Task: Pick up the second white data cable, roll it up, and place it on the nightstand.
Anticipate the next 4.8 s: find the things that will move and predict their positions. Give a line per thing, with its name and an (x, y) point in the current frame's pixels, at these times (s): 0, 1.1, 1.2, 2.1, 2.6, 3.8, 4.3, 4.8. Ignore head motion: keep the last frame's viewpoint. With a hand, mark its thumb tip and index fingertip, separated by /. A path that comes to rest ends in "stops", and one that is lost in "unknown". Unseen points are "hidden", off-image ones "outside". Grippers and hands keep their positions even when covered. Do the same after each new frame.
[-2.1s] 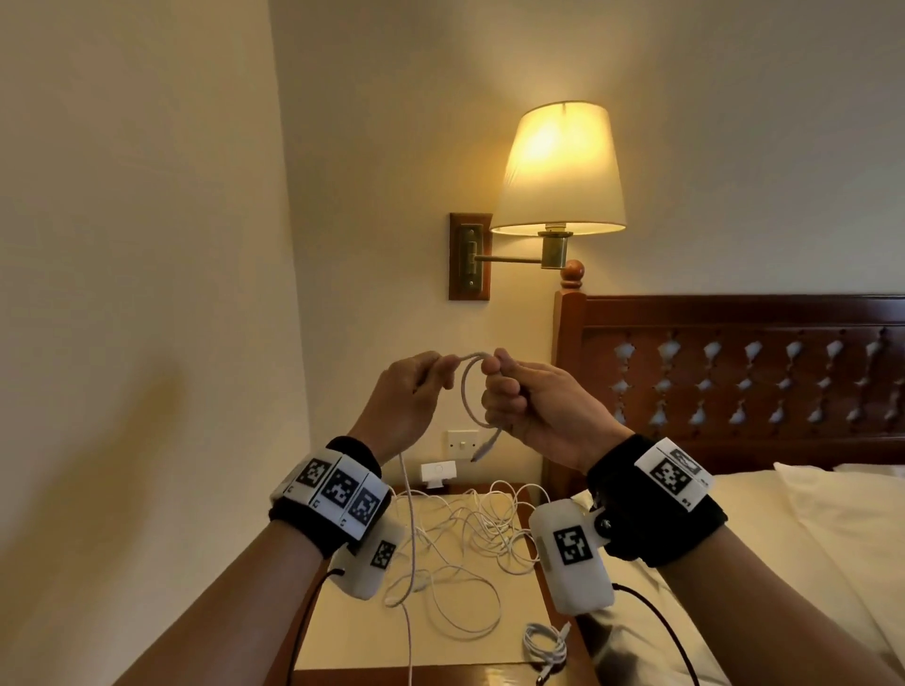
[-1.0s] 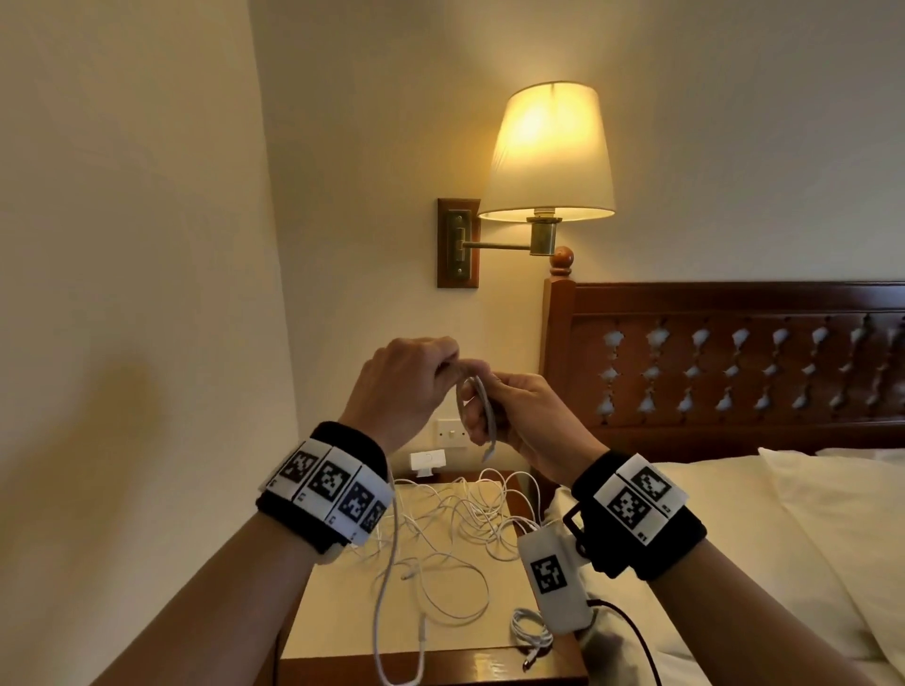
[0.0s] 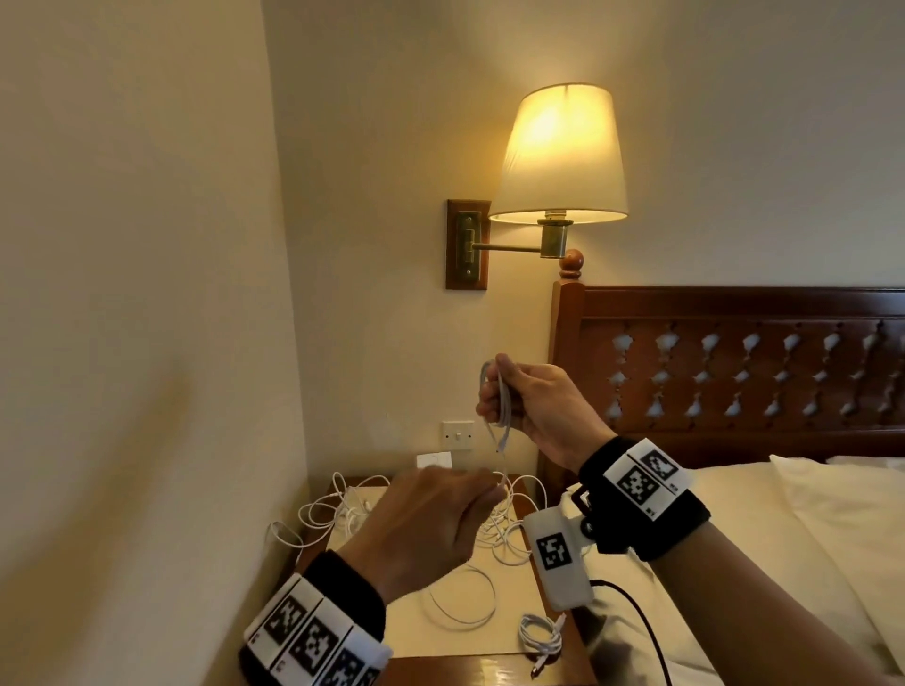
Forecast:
white data cable: (501, 403) (469, 427) (480, 421) (476, 412) (453, 401) (499, 403) (530, 382) (497, 417)
left hand: (503, 488)/(488, 511) (463, 360)/(474, 402) (461, 360)/(468, 402) (456, 366)/(462, 412) (429, 354)/(438, 392) (440, 444)/(451, 462) (448, 490)/(443, 525) (481, 393)/(471, 423)
right hand: (500, 355)/(485, 377) (483, 360)/(469, 393) (484, 368)/(465, 394) (480, 401)/(509, 405) (474, 434)/(466, 381) (530, 368)/(516, 380) (551, 347)/(535, 359) (502, 379)/(487, 410)

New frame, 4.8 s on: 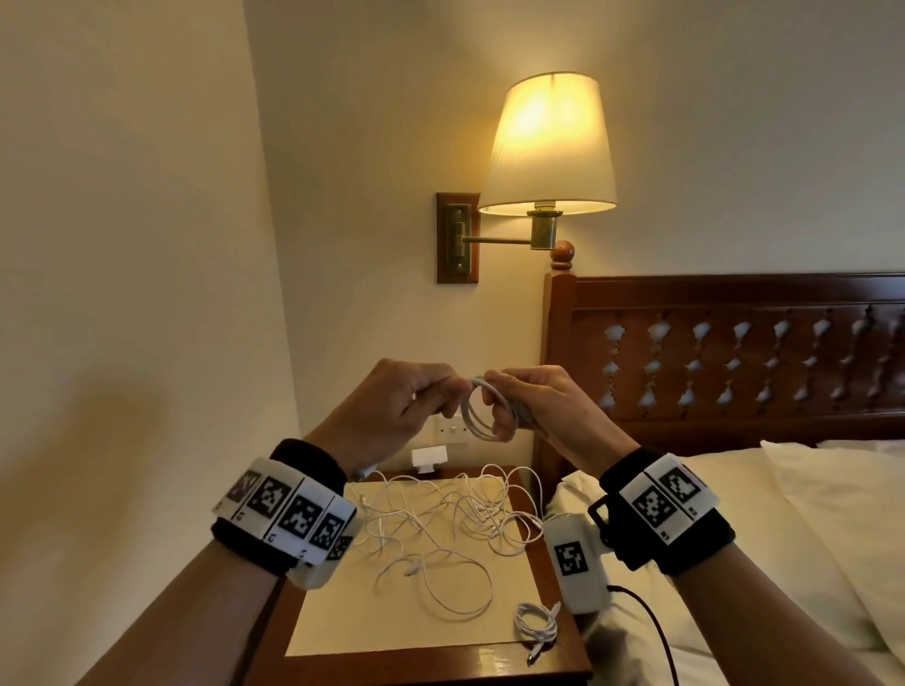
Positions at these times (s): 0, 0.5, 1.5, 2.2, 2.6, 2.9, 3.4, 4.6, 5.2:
white data cable: (485, 409) (484, 405) (478, 393) (484, 381) (467, 375) (470, 379) (467, 395) (478, 411) (478, 577)
left hand: (468, 386)/(459, 416) (416, 397)/(423, 388) (451, 414)/(459, 414) (397, 386)/(401, 389) (447, 411)/(450, 418) (461, 414)/(465, 395) (475, 389)/(484, 411) (459, 423)/(465, 467) (464, 583)/(467, 591)
right hand: (489, 371)/(475, 403) (503, 357)/(497, 385) (503, 349)/(493, 373) (493, 338)/(490, 366) (483, 341)/(476, 363) (482, 343)/(479, 373) (471, 351)/(478, 393) (485, 363)/(484, 398) (552, 589)/(548, 594)

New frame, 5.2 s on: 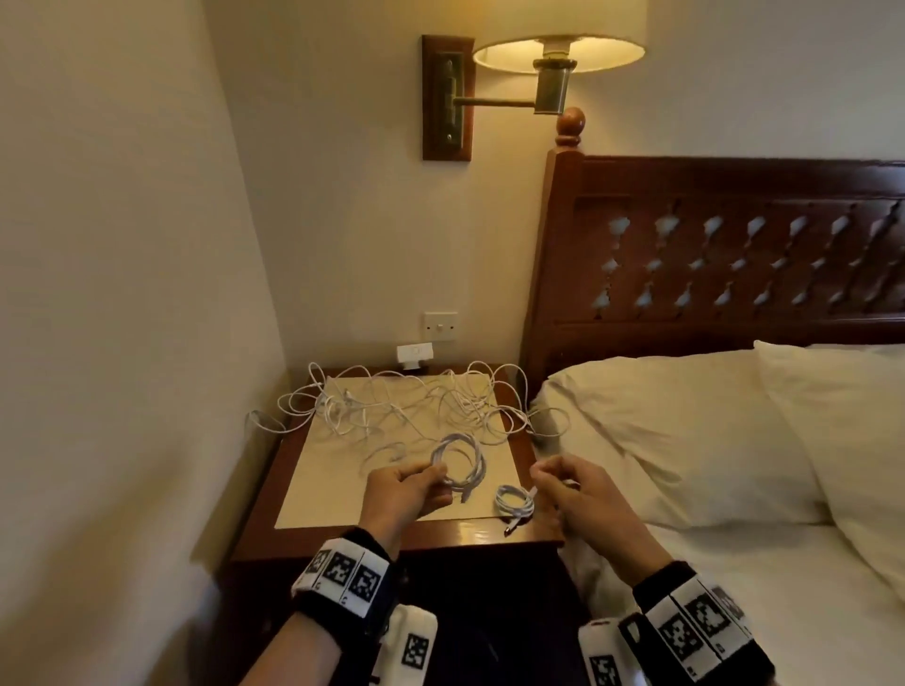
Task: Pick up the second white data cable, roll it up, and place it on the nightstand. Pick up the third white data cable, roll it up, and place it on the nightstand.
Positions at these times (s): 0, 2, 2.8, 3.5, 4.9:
white data cable: (460, 464) (464, 511) stops
white data cable: (396, 447) hidden (395, 103) (405, 167) (379, 158)

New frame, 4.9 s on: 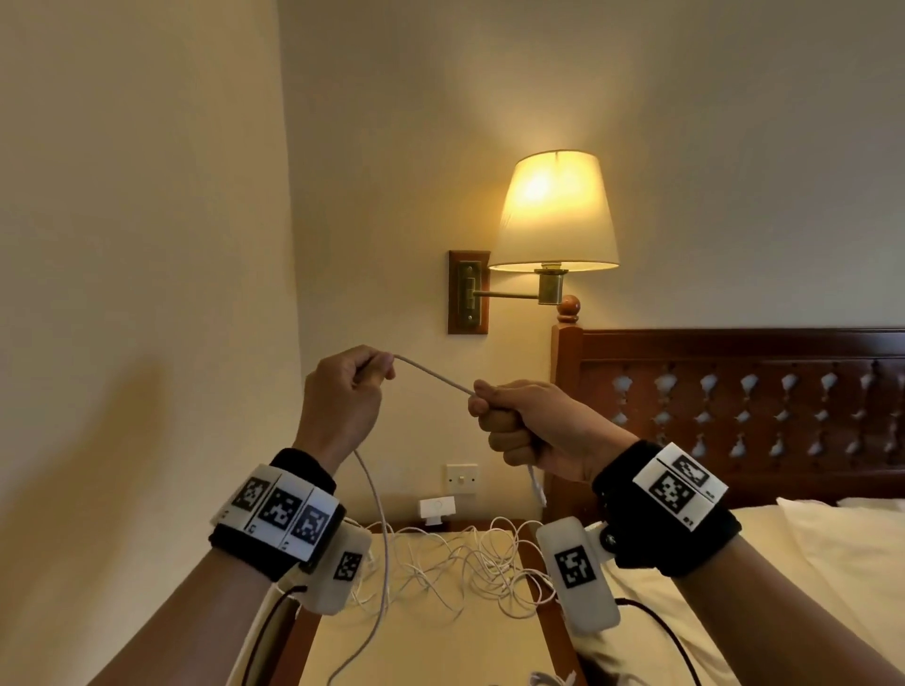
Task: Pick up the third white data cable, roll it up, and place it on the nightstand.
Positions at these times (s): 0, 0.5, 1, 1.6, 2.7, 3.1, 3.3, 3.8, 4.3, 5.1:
white data cable: (428, 372) (485, 385) (483, 409) (488, 403) (479, 459) (518, 396) (517, 423) (497, 437) (485, 455) (469, 444)
left hand: (380, 349)/(390, 376) (437, 507)/(429, 543) (461, 357)/(463, 379) (433, 454)/(441, 480) (480, 405)/(459, 443) (445, 482)/(439, 519) (510, 538)/(491, 570) (491, 399)/(475, 408) (473, 399)/(479, 443) (458, 400)/(465, 434)
right hand: (482, 378)/(482, 407) (536, 335)/(506, 339) (489, 385)/(457, 408) (520, 374)/(509, 378) (492, 417)/(472, 442) (550, 358)/(538, 364) (529, 378)/(510, 397) (498, 396)/(479, 427) (494, 404)/(487, 429) (488, 424)/(486, 424)

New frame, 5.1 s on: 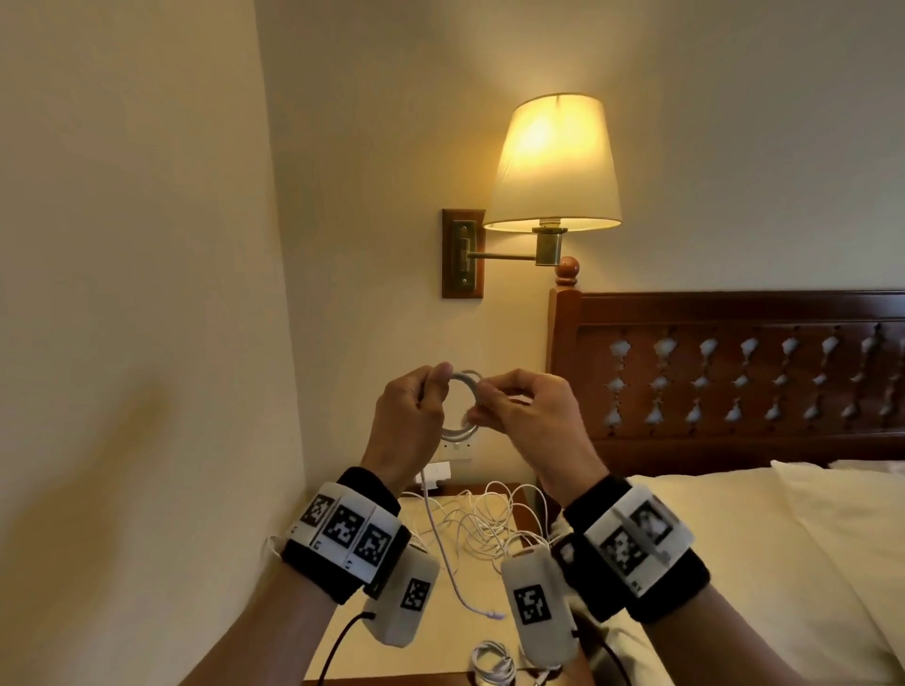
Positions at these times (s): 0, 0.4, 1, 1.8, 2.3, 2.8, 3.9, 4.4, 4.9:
white data cable: (460, 407) (455, 405) (458, 411) (497, 374) (477, 414) (478, 406) (463, 394) (481, 371) (455, 405)
left hand: (447, 361)/(456, 397) (436, 358)/(448, 396) (437, 362)/(447, 402) (392, 453)/(408, 468) (473, 382)/(462, 419) (411, 411)/(425, 417) (458, 400)/(466, 383) (424, 443)/(437, 453) (437, 355)/(449, 392)
right hand: (479, 386)/(477, 386) (467, 401)/(476, 394) (472, 421)/(454, 410) (527, 341)/(508, 348) (480, 385)/(459, 402) (509, 364)/(494, 386) (487, 354)/(469, 379) (502, 327)/(483, 354) (459, 348)/(446, 384)

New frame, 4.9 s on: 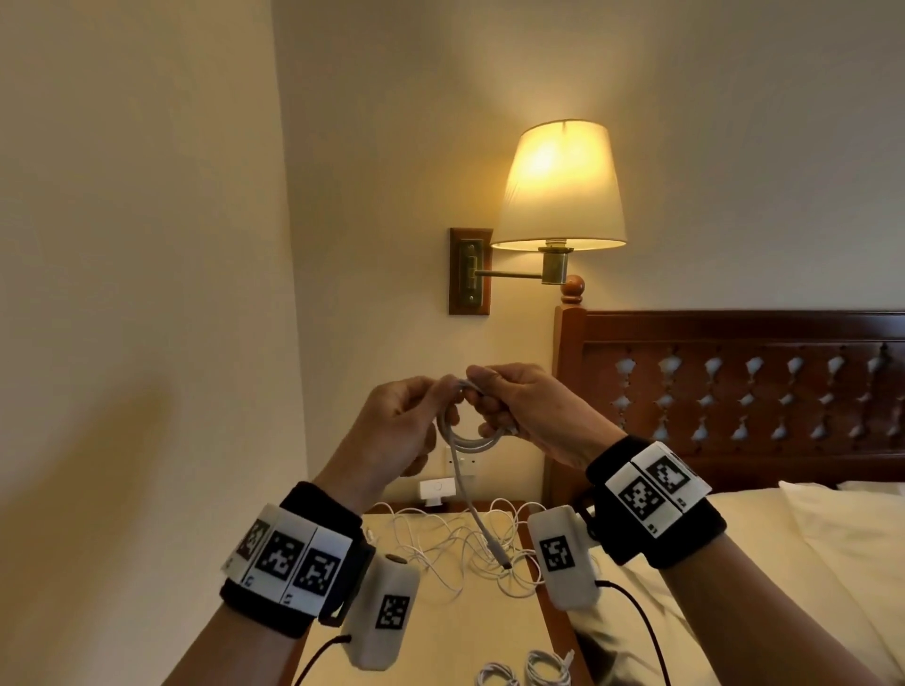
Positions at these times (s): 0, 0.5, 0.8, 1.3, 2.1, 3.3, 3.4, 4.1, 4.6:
white data cable: (467, 423) (453, 398) (453, 381) (467, 390) (472, 424) (455, 459) (451, 463) (460, 549) (439, 669)
left hand: (450, 374)/(461, 410) (422, 362)/(436, 399) (419, 354)/(434, 385) (426, 362)/(441, 397) (442, 390)/(456, 427) (448, 410)/(446, 453) (447, 419)/(451, 439) (440, 550)/(446, 564) (424, 664)/(425, 683)
right hand: (471, 368)/(458, 402) (517, 385)/(510, 370) (465, 476)/(467, 431) (499, 417)/(489, 422) (471, 416)/(489, 388) (481, 444)/(477, 447) (478, 454)/(473, 435) (518, 623)/(520, 604) outside

